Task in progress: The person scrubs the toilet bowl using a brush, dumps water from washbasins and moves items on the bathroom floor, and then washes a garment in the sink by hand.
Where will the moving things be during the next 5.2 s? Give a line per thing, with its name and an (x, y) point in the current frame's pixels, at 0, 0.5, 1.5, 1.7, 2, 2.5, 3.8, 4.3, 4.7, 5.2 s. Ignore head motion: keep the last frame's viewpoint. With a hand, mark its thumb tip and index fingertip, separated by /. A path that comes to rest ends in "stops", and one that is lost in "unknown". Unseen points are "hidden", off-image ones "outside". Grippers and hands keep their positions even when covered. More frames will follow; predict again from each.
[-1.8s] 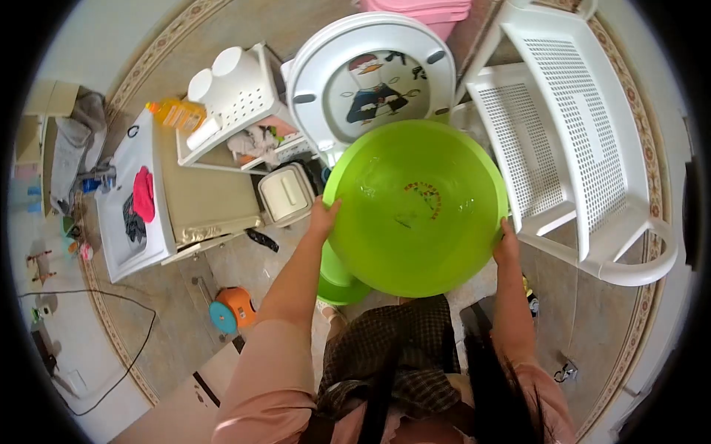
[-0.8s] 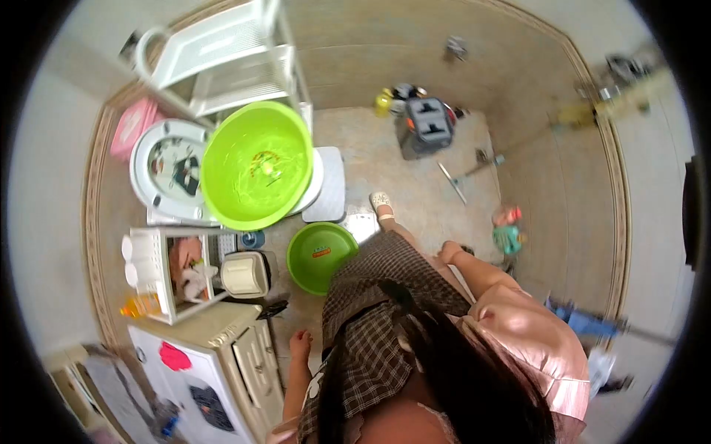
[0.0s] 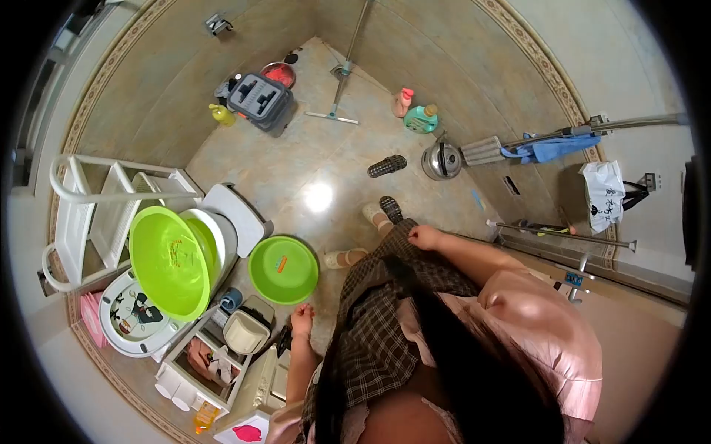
pink detergent pump bottle: (402, 103) (402, 103) (398, 98) (390, 96) (363, 124) (352, 240) outside outside hidden hidden
left hand: (306, 306)/(308, 306) (336, 280)/(336, 280) (378, 180)/(357, 166) (379, 181)/(357, 171) (392, 205)/(376, 205) (406, 271)/(404, 272) (417, 316)/(412, 311) (403, 348)/(404, 341) (401, 238)/(398, 231) (362, 236)/(356, 224)
right hand: (409, 239)/(410, 238) (420, 176)/(420, 179) (404, 101)/(406, 98) (394, 101)/(396, 103) (376, 125)/(381, 125) (349, 238)/(351, 235) outside outside (383, 363)/(382, 357) (434, 235)/(433, 235)

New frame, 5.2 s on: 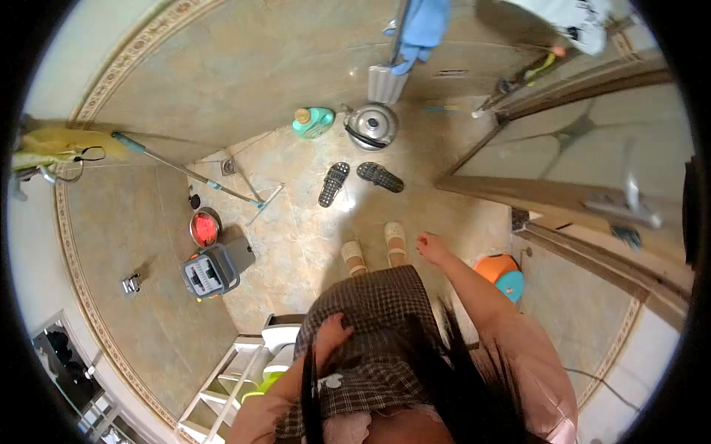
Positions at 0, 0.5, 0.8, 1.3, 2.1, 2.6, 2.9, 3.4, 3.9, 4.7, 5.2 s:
black slipper: (380, 176) (380, 176) (381, 177) (361, 175) (406, 209) (496, 285) (523, 326) (534, 303) (528, 274) stops
black slipper: (333, 184) (333, 184) (333, 184) (333, 184) (382, 225) (472, 293) (516, 314) (539, 298) (534, 272) stops
orange stool with teal seat: (501, 277) (501, 277) (501, 277) (501, 277) (501, 277) (501, 277) (501, 277) (501, 277) (501, 277) (485, 278) (448, 334)
door with frosted glass panel: (578, 155) (578, 155) (578, 155) (578, 155) (578, 155) (578, 155) (617, 143) (567, 152) (528, 154) (497, 157) (497, 157)
left hand: (351, 326)/(341, 315) (344, 295)/(341, 284) (342, 299)/(335, 292) (337, 299)/(332, 294) (354, 307)/(352, 300) (379, 251)/(374, 249) (638, 230)/(651, 181) (634, 193)/(650, 190) (588, 187)/(586, 177) (554, 200)/(554, 190) (545, 215)/(549, 207)
right hand: (417, 240)/(418, 237) (372, 187)/(377, 183) (364, 177)/(364, 181) (351, 179)/(348, 179) (406, 217)/(400, 223) (498, 302)/(487, 300) (518, 331)/(522, 323) (535, 306)/(538, 299) (533, 279)/(533, 271) (489, 290)/(483, 284) (455, 343)/(451, 339)

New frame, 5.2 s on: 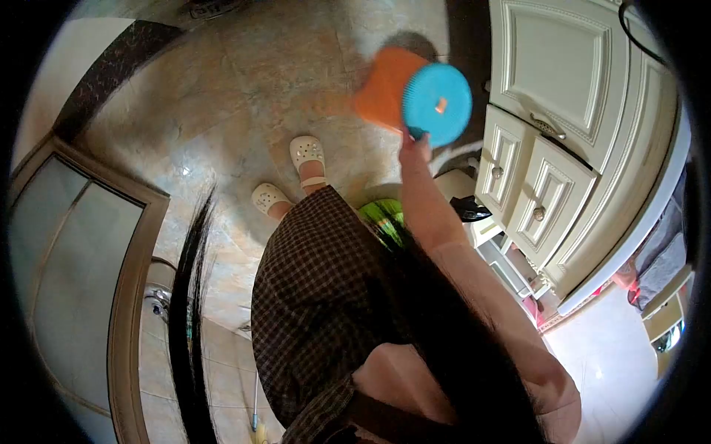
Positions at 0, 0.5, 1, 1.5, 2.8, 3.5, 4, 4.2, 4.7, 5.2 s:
orange stool with teal seat: (420, 100) (451, 152) (451, 152) (451, 152) hidden hidden hidden hidden hidden hidden
black-and-white checked garment: (642, 158) (642, 158) (642, 158) (642, 158) (634, 174) (651, 170) (641, 182) (648, 194) (646, 198) (653, 221)
right hand: (430, 133)/(421, 129) (366, 253)/(355, 253) unknown

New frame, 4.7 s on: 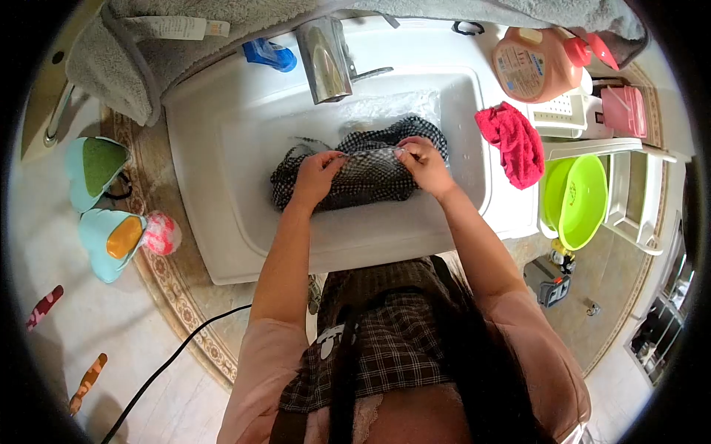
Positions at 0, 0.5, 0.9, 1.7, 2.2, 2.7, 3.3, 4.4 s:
black-and-white checked garment: (364, 170) (385, 161) (365, 161) (389, 160) (377, 169) (371, 171) (360, 201) (372, 169)
left hand: (342, 162)/(340, 158) (366, 158)/(365, 161) (332, 131)/(330, 130) (332, 145)/(347, 143) (327, 136)/(336, 146) (332, 142)/(329, 143) (291, 292)/(309, 252) (325, 144)/(341, 133)
right hand: (398, 153)/(400, 152) (423, 133)/(428, 157) (382, 113)/(389, 109) (333, 167)/(339, 172) (377, 111)/(379, 112) (368, 133)/(370, 125) (428, 267)/(399, 264) (331, 183)/(330, 167)

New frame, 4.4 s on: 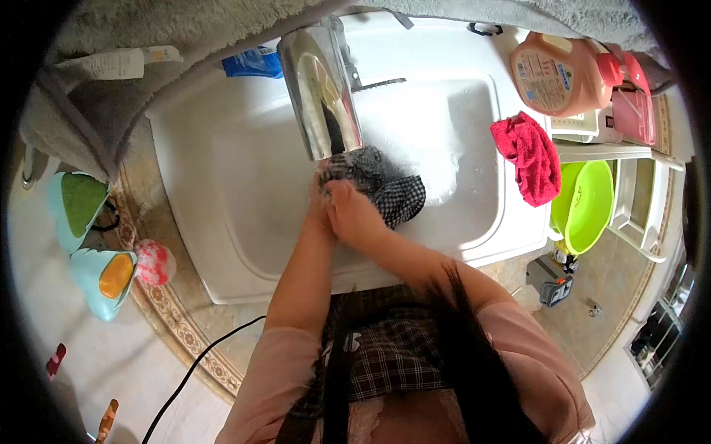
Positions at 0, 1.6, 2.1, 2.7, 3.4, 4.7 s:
black-and-white checked garment: (378, 186) (369, 185) (356, 198) (357, 185) (310, 316) (297, 328)
left hand: (325, 161)/(343, 147) (340, 177)/(332, 162) (317, 148)/(332, 141) (287, 172)/(300, 181) (111, 323)/(132, 321) (210, 323)/(255, 280)
right hand: (333, 203)/(331, 185) (338, 192)/(340, 179) (333, 185)/(349, 164) (432, 175)/(431, 172) (483, 230)/(489, 214) (347, 351)/(362, 303)

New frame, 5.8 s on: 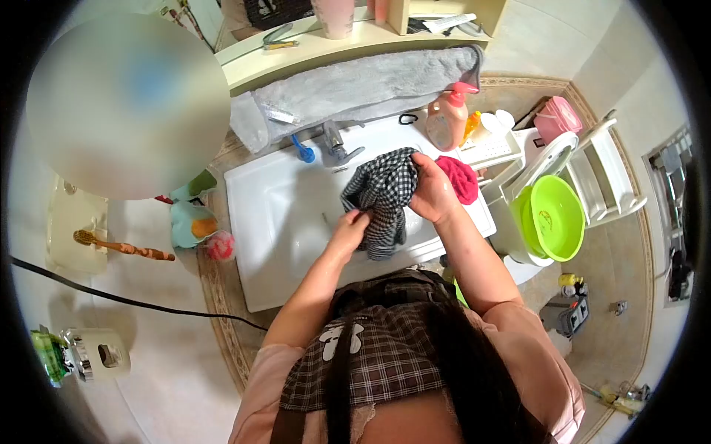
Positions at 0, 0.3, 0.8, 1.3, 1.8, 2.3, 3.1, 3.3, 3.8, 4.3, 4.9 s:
black-and-white checked garment: (380, 198) (383, 203) (373, 240) (360, 211) (318, 211) (321, 209) (328, 212) (329, 213) (309, 225) (352, 223) (347, 218)
left hand: (367, 210)/(371, 214) (300, 189)/(323, 182) (375, 176)/(384, 169) (367, 210)/(361, 187) (330, 206)/(326, 194) (314, 203)/(308, 188) (322, 212)/(319, 205) (322, 216)/(320, 211) (273, 232)/(277, 229) (303, 221)/(292, 219) (320, 210)/(338, 209)
right hand: (415, 154)/(395, 157) (450, 166)/(433, 177) (400, 221)/(399, 216) (414, 183)/(412, 180) (387, 203)/(382, 198) (386, 185)/(381, 197) (369, 200)/(379, 201) (377, 199)/(379, 204) (392, 203)/(392, 214) (395, 201)/(407, 184) (336, 231)/(334, 218)

